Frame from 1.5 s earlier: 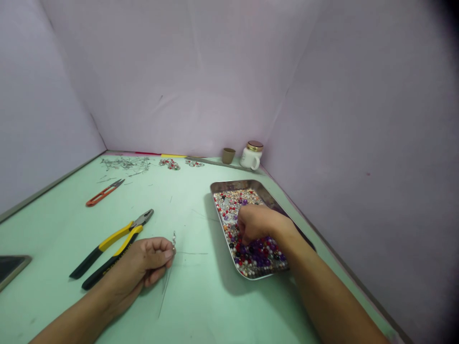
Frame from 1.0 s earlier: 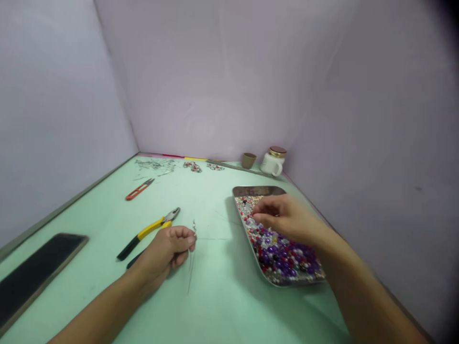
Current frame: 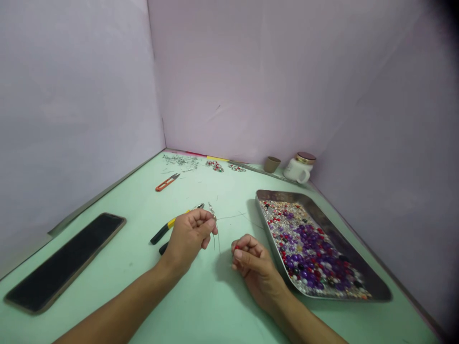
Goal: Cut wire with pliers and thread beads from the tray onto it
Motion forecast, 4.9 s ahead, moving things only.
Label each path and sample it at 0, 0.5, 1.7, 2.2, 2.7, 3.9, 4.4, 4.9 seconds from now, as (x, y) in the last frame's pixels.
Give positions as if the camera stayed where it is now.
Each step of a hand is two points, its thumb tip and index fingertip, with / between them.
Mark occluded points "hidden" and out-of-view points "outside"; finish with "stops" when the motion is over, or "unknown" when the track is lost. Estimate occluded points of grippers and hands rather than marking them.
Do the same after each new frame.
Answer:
thin beaded wire piece: (214, 218) (208, 212) (212, 219) (219, 249) (214, 286) (222, 244) (227, 247) (225, 244)
red bead: (235, 249) (224, 255) (223, 258) (214, 265) (198, 287) (224, 246) (227, 247) (228, 243)
left hand: (215, 221)/(213, 226) (207, 214)/(206, 216) (212, 222)/(212, 226) (219, 246)/(216, 250) (209, 284)/(213, 284) (223, 239)/(222, 250) (221, 248)/(220, 257) (221, 244)/(219, 252)
right hand: (237, 253)/(239, 247) (224, 260)/(223, 250) (222, 262)/(220, 254) (242, 246)/(240, 272) (220, 273)/(218, 281) (223, 252)/(219, 247) (228, 243)/(224, 241) (228, 246)/(224, 243)

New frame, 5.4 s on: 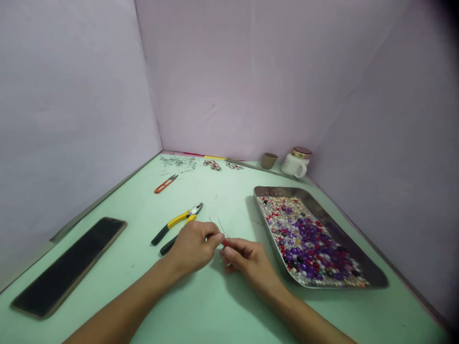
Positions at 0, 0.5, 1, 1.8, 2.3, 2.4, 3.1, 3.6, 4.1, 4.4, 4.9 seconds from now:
thin beaded wire piece: (223, 243) (224, 246) (226, 250) (222, 253) (228, 248) (229, 248) (229, 244) (226, 242) (230, 235) (232, 231) (228, 236)
red bead: (225, 243) (225, 246) (225, 251) (224, 257) hidden hidden hidden hidden hidden (232, 234) (229, 238)
left hand: (222, 235)/(221, 246) (219, 243)/(217, 250) (211, 241)/(210, 249) (199, 221)/(198, 225) (220, 245)/(225, 249) (223, 243)/(225, 247) (228, 242)/(224, 245) (220, 228)/(220, 227) (225, 232)/(230, 237) (221, 223)/(224, 220) (227, 236)/(227, 240)
right hand: (224, 249)/(217, 245) (224, 249)/(223, 257) (229, 251)/(228, 263) (224, 260)/(224, 265) (231, 252)/(227, 262) (232, 251)/(229, 262) (231, 241)/(229, 247) (229, 245)/(227, 254) (229, 252)/(227, 263) (233, 233)/(231, 237) (230, 239)/(224, 243)

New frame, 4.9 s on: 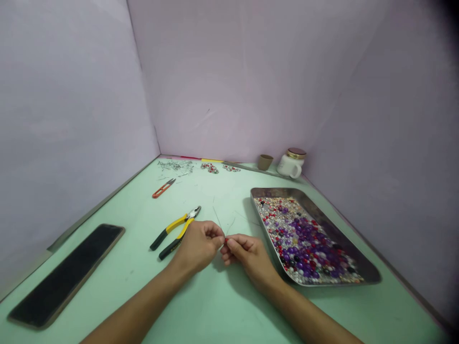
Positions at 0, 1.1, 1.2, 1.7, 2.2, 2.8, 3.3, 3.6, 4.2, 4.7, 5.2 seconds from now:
thin beaded wire piece: (225, 238) (223, 240) (224, 239) (229, 237) (223, 249) (227, 254) (226, 248) (228, 248) (228, 242) (222, 284) (220, 263)
red bead: (226, 240) (224, 243) (224, 243) (224, 247) (223, 251) (227, 259) hidden hidden hidden (223, 292) (222, 254)
left hand: (224, 238)/(225, 242) (222, 240)/(222, 246) (223, 240)/(223, 245) (228, 241)/(220, 241) (220, 250)/(214, 248) (226, 248)/(234, 245) (223, 246)/(217, 251) (223, 250)/(219, 255) (218, 243)/(209, 246) (224, 274)/(216, 273) (209, 246)/(212, 249)
right hand: (227, 241)/(221, 245) (224, 243)/(223, 244) (224, 243)/(222, 244) (230, 238)/(229, 240) (224, 251)/(225, 256) (227, 259)/(226, 266) (228, 250)/(229, 259) (233, 246)/(231, 251) (231, 244)/(230, 249) (227, 295)/(223, 303) (227, 268)/(223, 273)

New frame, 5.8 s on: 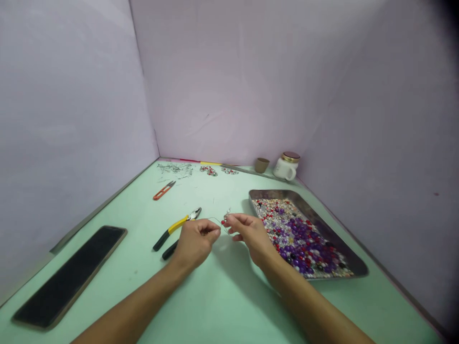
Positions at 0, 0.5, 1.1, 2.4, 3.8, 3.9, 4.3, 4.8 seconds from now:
thin beaded wire piece: (225, 222) (221, 229) (219, 231) (227, 239) (219, 228) (221, 228) (222, 230) (221, 234)
red bead: (224, 223) (220, 232) (218, 232) hidden (219, 230) (221, 230) (221, 233) (220, 237)
left hand: (220, 233)/(222, 237) (218, 235)/(218, 241) (216, 233)/(215, 238) (225, 244)/(218, 252) (221, 231)/(217, 238) (222, 232)/(218, 239) (223, 236)/(217, 241) (220, 240)/(217, 243)
right hand: (228, 217)/(225, 221) (221, 229)/(220, 230) (220, 234)/(218, 235) (225, 226)/(223, 232) (224, 232)/(221, 237) (223, 232)/(220, 236) (224, 236)/(221, 237) (224, 239)/(219, 240)

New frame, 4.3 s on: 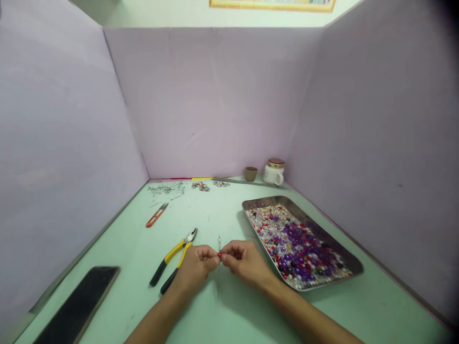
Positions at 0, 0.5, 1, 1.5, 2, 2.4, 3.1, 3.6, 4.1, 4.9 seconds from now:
right hand: (223, 257)/(220, 259) (223, 260)/(218, 262) (223, 258)/(218, 262) (220, 262)/(219, 267) (224, 250)/(222, 253) (223, 259)/(222, 252) (221, 258)/(218, 257) (226, 262)/(216, 266) (231, 259)/(222, 251) (298, 245)/(281, 226)

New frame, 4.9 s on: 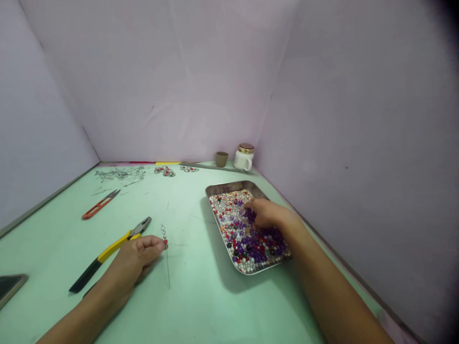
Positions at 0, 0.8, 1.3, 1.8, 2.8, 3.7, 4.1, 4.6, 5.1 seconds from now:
thin beaded wire piece: (166, 242) (166, 243) (166, 245) (167, 244) (180, 242) (216, 286) (136, 223) (122, 224) (123, 228)
red bead: (166, 243) (166, 244) (166, 245) (167, 245) (179, 243) (216, 289) (135, 223) (121, 223) (122, 228)
left hand: (168, 241)/(162, 250) (170, 243)/(164, 253) (170, 245)/(164, 255) (171, 244)/(166, 253) (181, 246)/(180, 266) (194, 255)/(202, 271) (138, 225)/(132, 238) (122, 225)/(122, 241) (120, 234)/(123, 242)
right hand: (256, 229)/(243, 211) (246, 210)/(240, 204) (234, 213)/(231, 213) (234, 208)/(233, 208) (225, 150)/(222, 146) (232, 152)/(228, 152) (166, 224)/(172, 227) (153, 257)/(156, 251) (151, 262)/(153, 256)

